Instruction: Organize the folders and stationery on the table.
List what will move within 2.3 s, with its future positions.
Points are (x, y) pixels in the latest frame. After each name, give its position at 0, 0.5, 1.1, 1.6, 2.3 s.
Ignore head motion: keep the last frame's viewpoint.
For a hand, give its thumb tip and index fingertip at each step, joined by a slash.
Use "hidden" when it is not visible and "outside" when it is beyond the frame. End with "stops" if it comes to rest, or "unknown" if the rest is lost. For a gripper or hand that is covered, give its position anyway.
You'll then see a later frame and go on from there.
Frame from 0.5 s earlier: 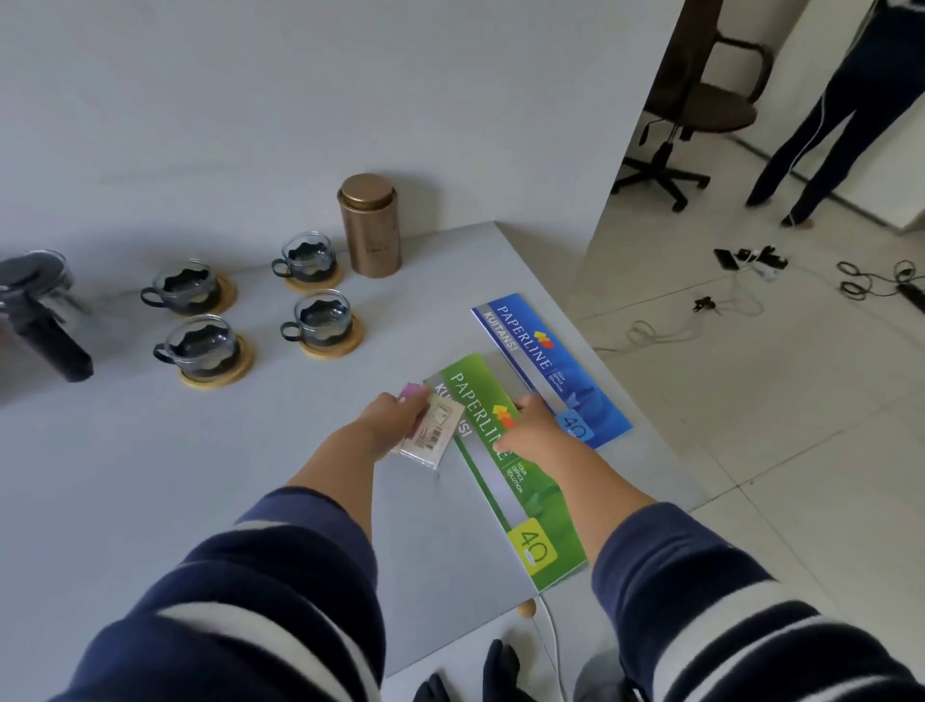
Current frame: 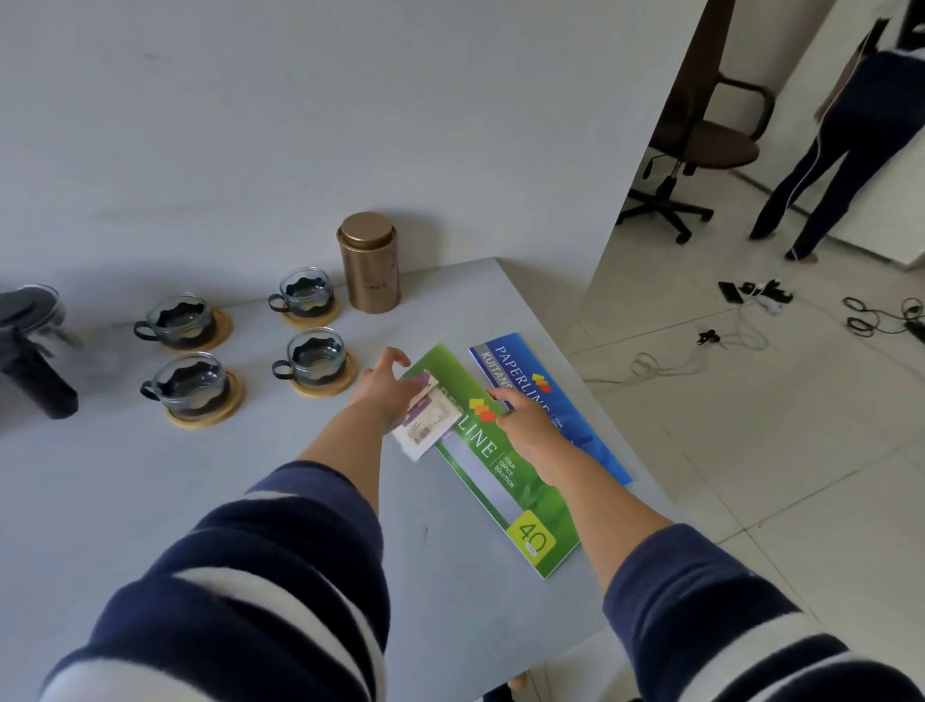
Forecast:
green Paperline receipt book: (488, 456) (486, 440) (478, 369) (481, 337) (462, 333)
blue Paperline receipt book: (549, 407) (541, 420) (512, 354) stops
small white and purple stationery packets: (426, 417) (445, 396) (448, 320) (457, 289) (443, 284)
left hand: (424, 373)/(406, 367) (440, 353)/(408, 352) (442, 280)/(414, 277) (435, 265)/(412, 276) (438, 279)/(428, 287)
right hand: (502, 416)/(485, 390) (516, 394)/(545, 363) (489, 314)/(492, 302) (478, 298)/(470, 291) (466, 299)/(446, 287)

